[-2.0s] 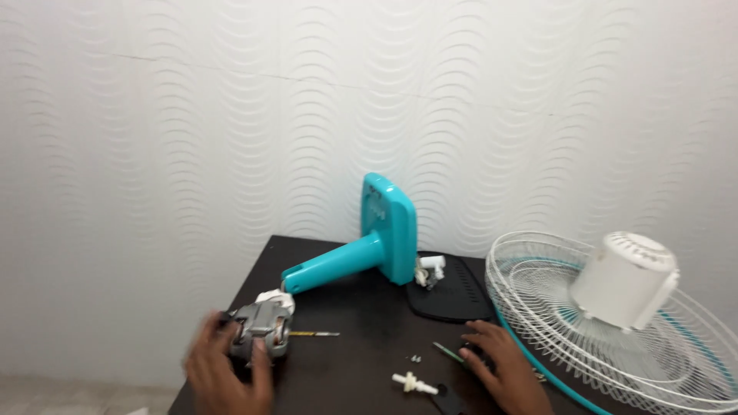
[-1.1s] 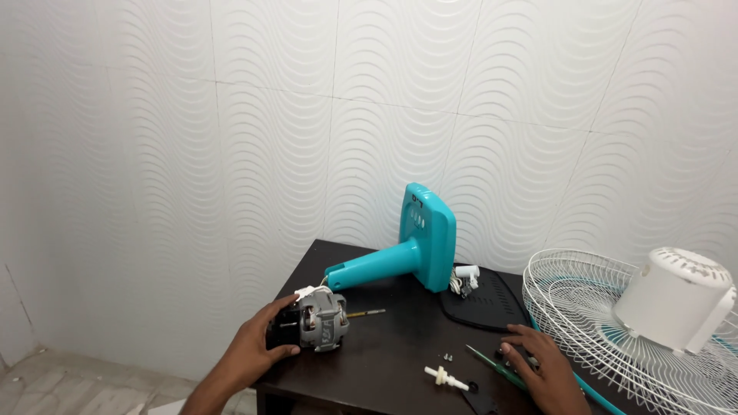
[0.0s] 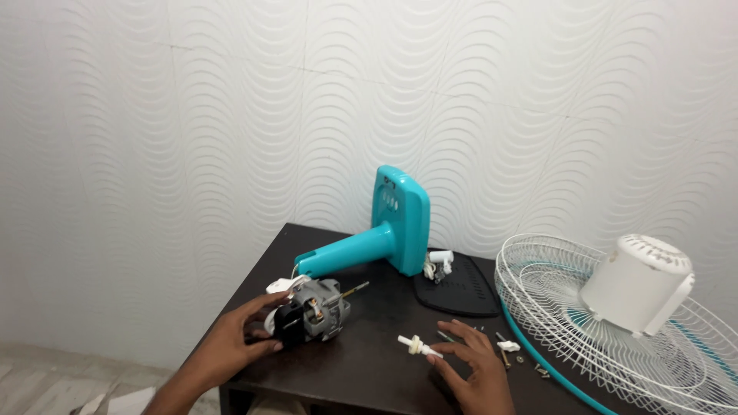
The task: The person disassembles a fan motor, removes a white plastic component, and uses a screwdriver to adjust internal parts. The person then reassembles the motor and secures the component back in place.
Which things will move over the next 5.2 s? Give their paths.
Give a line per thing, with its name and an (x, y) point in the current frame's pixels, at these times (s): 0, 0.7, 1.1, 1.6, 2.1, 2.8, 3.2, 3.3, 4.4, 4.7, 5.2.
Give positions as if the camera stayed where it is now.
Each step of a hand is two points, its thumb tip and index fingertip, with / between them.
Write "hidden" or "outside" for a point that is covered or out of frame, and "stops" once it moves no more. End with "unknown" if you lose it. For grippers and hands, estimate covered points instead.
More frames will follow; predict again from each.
white plastic shaft: (420, 347) (410, 360) (414, 361) (452, 334) (464, 324) (422, 329) (426, 324) (423, 328) (417, 338) (420, 334) (451, 369)
cream plastic gear: (415, 345) (416, 361) (405, 356) (356, 301) (336, 304) (368, 313) (385, 309) (387, 309) (404, 325) (418, 326) (450, 360)
left hand: (282, 349)/(287, 297) (424, 387)/(409, 337) (411, 377)/(404, 341) (346, 313)/(356, 293) (328, 313)/(342, 297) (363, 323)/(372, 301) (377, 320)/(386, 300) (378, 318)/(387, 299) (403, 335)/(404, 317) (411, 337)/(415, 322) (434, 383)/(440, 349)
right hand: (430, 358)/(431, 345) (420, 372)/(418, 355) (419, 374)/(417, 359) (452, 349)/(444, 338) (463, 346)/(450, 338) (433, 349)/(428, 342) (442, 344)/(428, 342) (437, 347)/(427, 344) (432, 355)/(429, 346) (443, 350)/(431, 356) (470, 394)/(466, 392)

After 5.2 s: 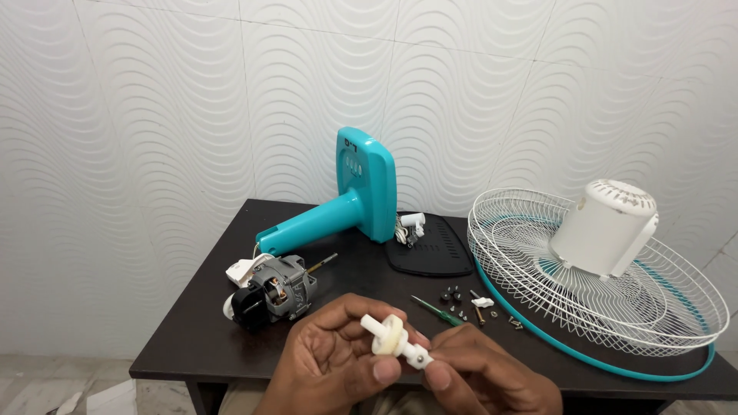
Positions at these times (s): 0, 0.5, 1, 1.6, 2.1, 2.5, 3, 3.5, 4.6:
white plastic shaft: (399, 344) (392, 327) (384, 329) (384, 353) (354, 306) (284, 303) (271, 307) (270, 306) (262, 303)
cream plastic gear: (390, 337) (381, 321) (389, 328) (400, 359) (360, 311) (288, 305) (266, 308) (262, 306) hidden
left hand: (391, 357)/(398, 321) (390, 349)/(393, 310) (387, 341)/(397, 308) (399, 381)/(416, 329) (269, 306)/(266, 283) (235, 297)/(238, 287) (236, 301)/(241, 291) (240, 302)/(244, 290) (250, 311)/(247, 291)
right hand: (432, 363)/(428, 361) (428, 353)/(420, 342) (412, 344)/(409, 328) (435, 347)/(405, 348) (380, 310)/(362, 319) (299, 313)/(297, 314) (271, 315)/(277, 309) (269, 317)/(276, 306) (260, 320)/(269, 296)

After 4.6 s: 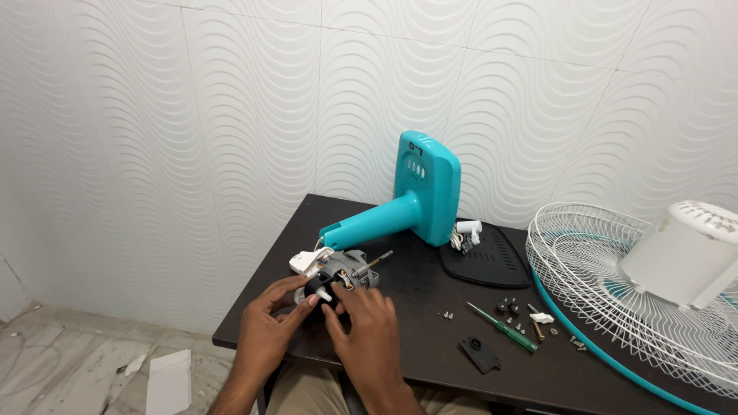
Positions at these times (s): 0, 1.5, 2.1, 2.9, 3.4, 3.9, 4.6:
small black cover plate: (479, 354) (471, 345) (388, 319) (334, 289) (331, 298) (330, 297) (331, 308)
left hand: (314, 300)/(311, 281) (297, 290)/(298, 276) (303, 296)/(300, 280) (305, 298)/(304, 277) (304, 297)/(303, 278) (306, 297)/(303, 277) (326, 315)/(332, 306)
right hand: (326, 310)/(334, 288) (462, 349)/(470, 345) (397, 326)/(402, 291) (354, 294)/(354, 286) (348, 319)/(351, 311) (343, 319)/(348, 317) (334, 352)/(329, 340)

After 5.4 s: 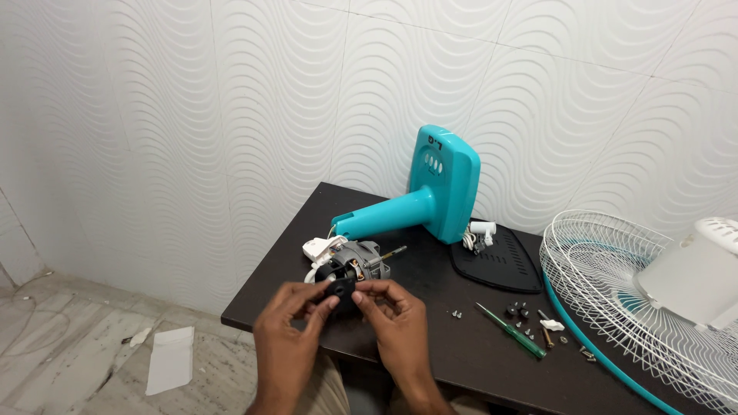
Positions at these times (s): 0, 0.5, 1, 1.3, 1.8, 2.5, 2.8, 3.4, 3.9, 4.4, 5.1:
left hand: (334, 305)/(329, 285) (327, 293)/(324, 283) (330, 295)/(324, 287) (330, 295)/(324, 288) (326, 288)/(320, 286) (327, 294)/(319, 271) (330, 287)/(324, 259) (329, 302)/(329, 261) (331, 312)/(336, 267) (335, 310)/(337, 265) (328, 302)/(332, 265)
right hand: (356, 296)/(355, 287) (353, 289)/(355, 278) (352, 291)/(353, 280) (348, 292)/(351, 279) (340, 302)/(345, 283) (336, 309)/(341, 278) (335, 310)/(341, 282) (339, 307)/(344, 280) (339, 306)/(341, 279) (339, 305)/(340, 279) (446, 305)/(450, 287)

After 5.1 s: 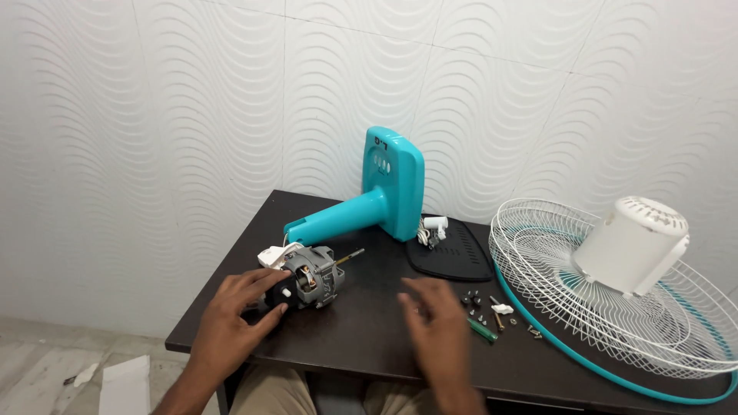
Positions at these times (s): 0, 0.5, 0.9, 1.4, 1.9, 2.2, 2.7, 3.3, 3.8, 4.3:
small silver screw: (419, 311) (419, 310) (416, 309) (426, 301) (347, 290) (305, 282) (296, 283) (291, 282) hidden hidden
right hand: (402, 301)/(406, 283) (420, 318)/(427, 315) (416, 317)/(423, 305) (426, 305)/(426, 303) (353, 299)/(347, 287) (312, 290)/(310, 275) (300, 285)/(298, 277) (289, 284)/(299, 261) (388, 286)/(397, 262) (470, 333)/(476, 316)

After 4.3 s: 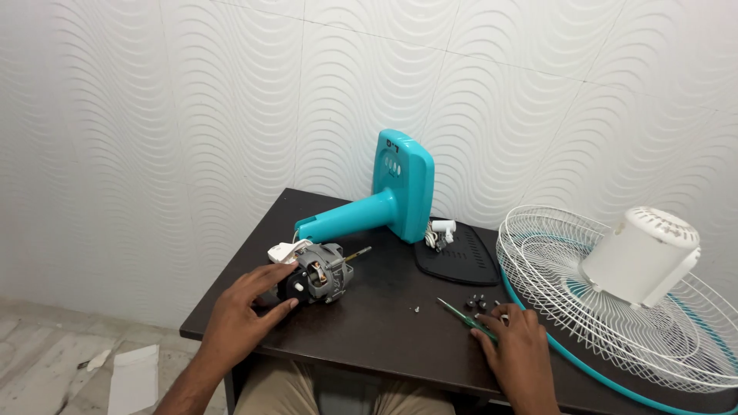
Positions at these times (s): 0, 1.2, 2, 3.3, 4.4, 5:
green-handled screwdriver: (472, 323) (316, 297) (330, 295) (294, 297) (292, 300) (268, 302)
right hand: (474, 334)/(480, 318) (337, 312)/(334, 286) (343, 305)/(337, 283) (333, 307)/(333, 285) (326, 308)/(331, 282) (320, 302)/(324, 285)

